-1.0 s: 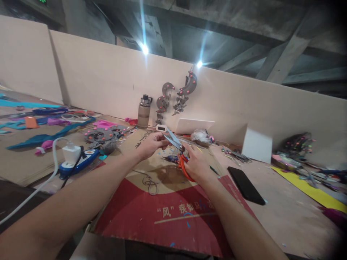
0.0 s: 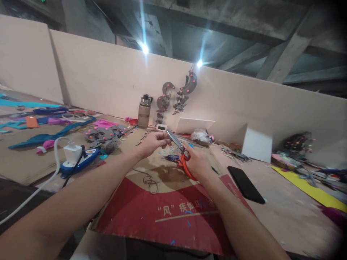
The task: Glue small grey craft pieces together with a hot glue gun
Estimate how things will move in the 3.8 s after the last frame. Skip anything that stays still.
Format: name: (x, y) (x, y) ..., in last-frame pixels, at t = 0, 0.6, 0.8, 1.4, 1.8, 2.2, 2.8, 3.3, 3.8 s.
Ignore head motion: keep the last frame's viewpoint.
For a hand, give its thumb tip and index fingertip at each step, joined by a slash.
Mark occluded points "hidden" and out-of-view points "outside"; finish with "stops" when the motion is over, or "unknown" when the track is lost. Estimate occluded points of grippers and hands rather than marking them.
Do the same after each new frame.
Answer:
scissors with orange and yellow handles: (182, 149) (183, 148) (184, 148) (189, 146) (193, 144) (194, 145) (196, 147) (196, 145) (183, 148)
small grey craft piece: (167, 136) (167, 133) (167, 132) (168, 132) (175, 144) (180, 149) (181, 150) (176, 145) (169, 135)
left hand: (172, 141)/(171, 143) (169, 140)/(171, 141) (167, 141)/(171, 140) (170, 136)/(172, 131) (177, 147)/(179, 138) (178, 153)/(184, 141) (181, 148)/(179, 152) (178, 144)/(175, 146) (171, 139)/(170, 136)
right hand: (182, 154)/(182, 146) (183, 154)/(183, 144) (183, 153)/(184, 143) (184, 149)/(186, 142) (184, 147)/(188, 139) (184, 150)/(186, 139) (185, 148)/(189, 143) (187, 143)/(189, 139) (177, 154)/(181, 142)

